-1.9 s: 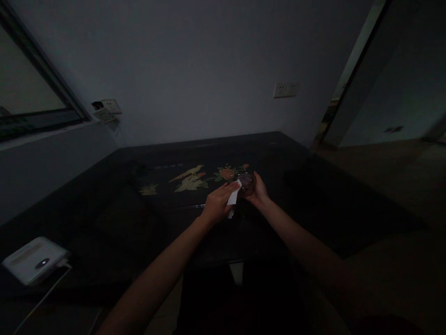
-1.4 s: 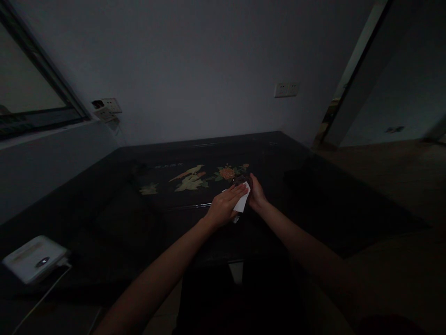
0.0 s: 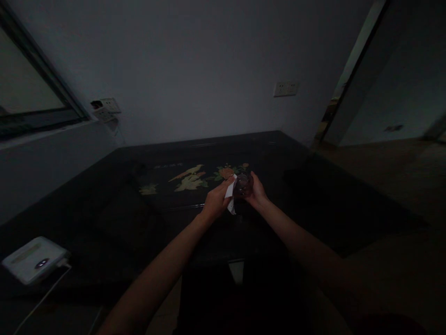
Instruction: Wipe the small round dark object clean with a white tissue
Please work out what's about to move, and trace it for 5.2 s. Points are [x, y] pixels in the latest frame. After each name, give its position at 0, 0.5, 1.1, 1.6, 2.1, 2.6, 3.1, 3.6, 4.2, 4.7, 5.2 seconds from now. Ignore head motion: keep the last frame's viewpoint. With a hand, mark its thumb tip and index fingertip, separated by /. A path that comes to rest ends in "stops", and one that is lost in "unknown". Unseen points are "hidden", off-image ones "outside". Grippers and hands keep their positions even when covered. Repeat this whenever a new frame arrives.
white tissue: [231, 194] [234, 197] [242, 199] [237, 193] [232, 192] [231, 195] [236, 198] [243, 198] [235, 191] [230, 193] [235, 197]
left hand: [231, 194]/[236, 179] [235, 200]/[243, 186] [240, 205]/[250, 187] [236, 198]/[243, 180] [231, 193]/[236, 177] [230, 196]/[237, 180] [235, 200]/[244, 186] [240, 204]/[250, 187] [234, 195]/[239, 178] [229, 193]/[236, 179] [235, 199]/[243, 185]

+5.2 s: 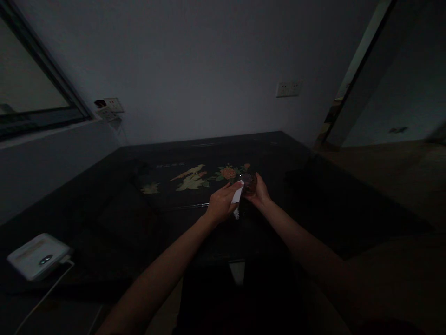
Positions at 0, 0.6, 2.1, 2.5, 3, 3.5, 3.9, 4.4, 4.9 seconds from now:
small round dark glass ashtray: [248, 184] [242, 187] [258, 168] [260, 175] stops
white tissue: [237, 197] [235, 189] [225, 189] [229, 193] [233, 194] [235, 195] [236, 194] [238, 192] [262, 197]
left hand: [236, 200]/[245, 186] [236, 193]/[239, 176] [219, 184]/[224, 184] [225, 185]/[226, 183] [232, 189]/[230, 185] [232, 191]/[233, 189] [230, 187]/[231, 184] [228, 187]/[216, 172] [247, 192]/[250, 185]
right hand: [255, 175]/[246, 177] [242, 173]/[233, 177] [251, 167]/[260, 160] [255, 180]/[260, 165] [255, 181]/[259, 166] [253, 182]/[257, 165] [255, 170]/[258, 160] [246, 186]/[243, 177] [268, 190]/[262, 182]

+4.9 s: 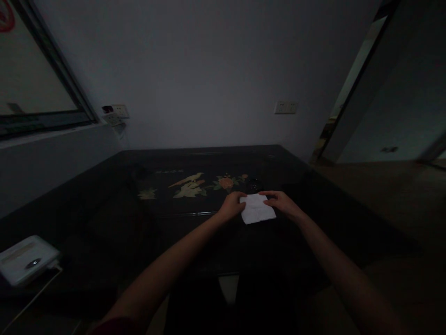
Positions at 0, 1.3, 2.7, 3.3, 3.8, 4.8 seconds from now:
left hand: [243, 203]/[246, 196] [220, 198]/[219, 206] [225, 200]/[224, 209] stops
right hand: [263, 202]/[258, 194] [221, 202]/[221, 209] [225, 201]/[226, 210] stops

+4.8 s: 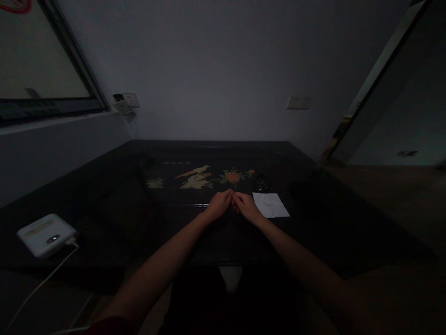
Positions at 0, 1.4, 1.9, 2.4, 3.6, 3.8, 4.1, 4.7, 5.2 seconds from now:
small round dark glass ashtray: [261, 183] [261, 183] [261, 183] [261, 183] [261, 182] [261, 182] [248, 183] [230, 187] [213, 176]
left hand: [233, 194]/[232, 202] [231, 193]/[232, 201] [231, 194]/[231, 202] [234, 195]/[233, 202] [235, 197]/[234, 204] [235, 197]/[235, 204] [235, 199]/[234, 184] [235, 196]/[226, 179] [220, 179]/[211, 172]
right hand: [232, 195]/[233, 205] [231, 195]/[232, 204] [231, 195]/[232, 205] [239, 214]/[240, 221] [256, 186]/[265, 172] [256, 185]/[265, 173] [243, 191]/[249, 172] [230, 193]/[232, 176] [258, 185]/[256, 179]

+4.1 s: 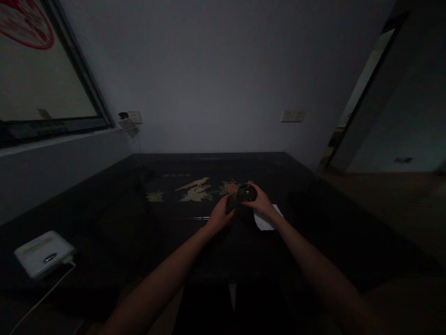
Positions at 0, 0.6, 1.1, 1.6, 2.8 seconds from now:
small round dark glass ashtray: [247, 195] [229, 199] [212, 188] [191, 192] hidden
white tissue: [267, 219] [267, 219] [267, 219] [267, 217] [234, 206]
left hand: [235, 211]/[233, 195] [234, 208]/[225, 190] [219, 191]/[210, 185] [198, 194]/[188, 186] unknown
right hand: [242, 203]/[247, 183] [229, 205]/[231, 188] [256, 196]/[254, 190] [270, 209]/[269, 202] [242, 197]/[242, 196]

